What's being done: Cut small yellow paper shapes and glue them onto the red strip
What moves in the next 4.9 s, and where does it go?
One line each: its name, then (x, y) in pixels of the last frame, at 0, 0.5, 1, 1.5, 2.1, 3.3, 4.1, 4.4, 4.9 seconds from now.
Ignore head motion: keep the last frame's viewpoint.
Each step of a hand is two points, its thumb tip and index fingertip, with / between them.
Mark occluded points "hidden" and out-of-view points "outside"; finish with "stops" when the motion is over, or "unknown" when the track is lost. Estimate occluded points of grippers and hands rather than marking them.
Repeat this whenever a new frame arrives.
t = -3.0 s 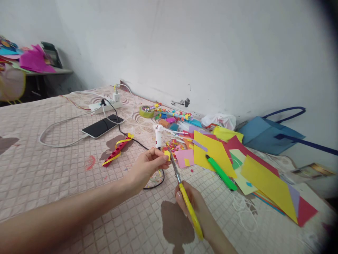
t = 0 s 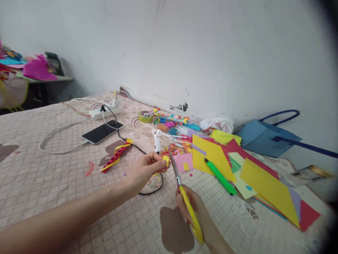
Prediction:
yellow and red handled scissors: (182, 190) (198, 183) (195, 180) (195, 184) (195, 184) (181, 193) stops
small yellow paper piece: (166, 161) (176, 189) (180, 198) (176, 191) (175, 183) (165, 158) stops
left hand: (168, 161)/(163, 164) (180, 192)/(173, 189) (178, 193)/(181, 198) (179, 192)/(175, 193) (178, 184)/(172, 189) (168, 158)/(164, 162) (167, 158)/(164, 163) stops
right hand: (174, 193)/(180, 203) (180, 190)/(183, 189) (179, 189)/(181, 191) (179, 190)/(182, 188) (179, 189)/(182, 190) (173, 196)/(177, 203) stops

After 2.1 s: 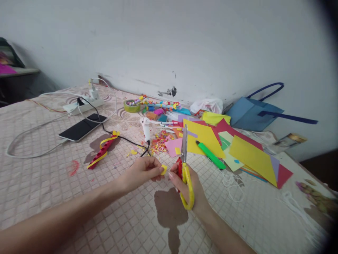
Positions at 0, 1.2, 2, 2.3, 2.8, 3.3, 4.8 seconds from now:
yellow and red handled scissors: (184, 167) (172, 177) (171, 177) (171, 176) (171, 176) (172, 176) (180, 169)
small yellow paper piece: (164, 169) (151, 147) (151, 146) (151, 146) (151, 145) (150, 144) (158, 157)
left hand: (167, 170)/(162, 175) (153, 146)/(150, 151) (153, 146)/(151, 151) (152, 145)/(150, 150) (151, 144)/(150, 149) (151, 143)/(150, 147) (160, 156)/(156, 160)
right hand: (169, 174)/(173, 174) (163, 181)/(169, 187) (164, 183)/(171, 187) (163, 184)/(171, 187) (163, 183)/(171, 187) (164, 181)/(171, 187) (171, 172)/(173, 178)

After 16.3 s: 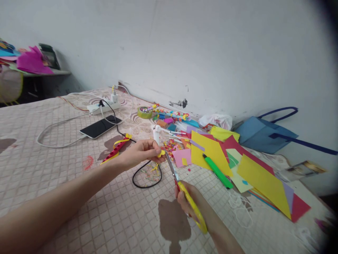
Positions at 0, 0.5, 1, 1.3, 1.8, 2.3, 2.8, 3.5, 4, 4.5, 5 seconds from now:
yellow and red handled scissors: (182, 186) (182, 187) (181, 187) (183, 184) (191, 177) (190, 180) (195, 175) (188, 178) (194, 175) (189, 179) (180, 186)
small yellow paper piece: (162, 153) (161, 154) (160, 154) (163, 154) (171, 170) (175, 180) (175, 179) (175, 182) (176, 179) (171, 171) (165, 153)
left hand: (162, 152)/(159, 154) (161, 152)/(157, 154) (160, 152)/(157, 154) (164, 153)/(160, 156) (173, 172)/(168, 172) (179, 184)/(173, 186) (176, 178)/(171, 181) (178, 184)/(172, 186) (177, 182)/(172, 186) (175, 174)/(169, 177) (167, 154)/(163, 158)
right hand: (175, 189)/(179, 199) (175, 190)/(180, 199) (172, 191)/(180, 200) (178, 187)/(178, 196) (178, 182)/(180, 187) (175, 186)/(176, 188) (183, 177)/(179, 182) (175, 186)/(178, 190) (181, 180)/(179, 180) (177, 183)/(178, 189) (172, 189)/(175, 197)

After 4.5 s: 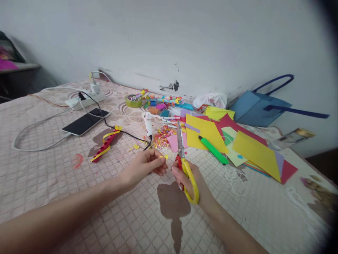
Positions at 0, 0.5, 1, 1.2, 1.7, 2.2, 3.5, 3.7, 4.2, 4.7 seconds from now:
yellow and red handled scissors: (184, 162) (175, 170) stops
small yellow paper piece: (164, 157) (155, 140) stops
left hand: (168, 160)/(163, 163) (158, 141)/(154, 145) (157, 141)/(153, 145) stops
right hand: (172, 168)/(174, 173) (167, 174)/(172, 181) (168, 174)/(173, 179) (167, 175)/(172, 179) (166, 176)/(174, 181) (166, 175)/(173, 181) (170, 174)/(172, 181) (169, 173)/(174, 181) stops

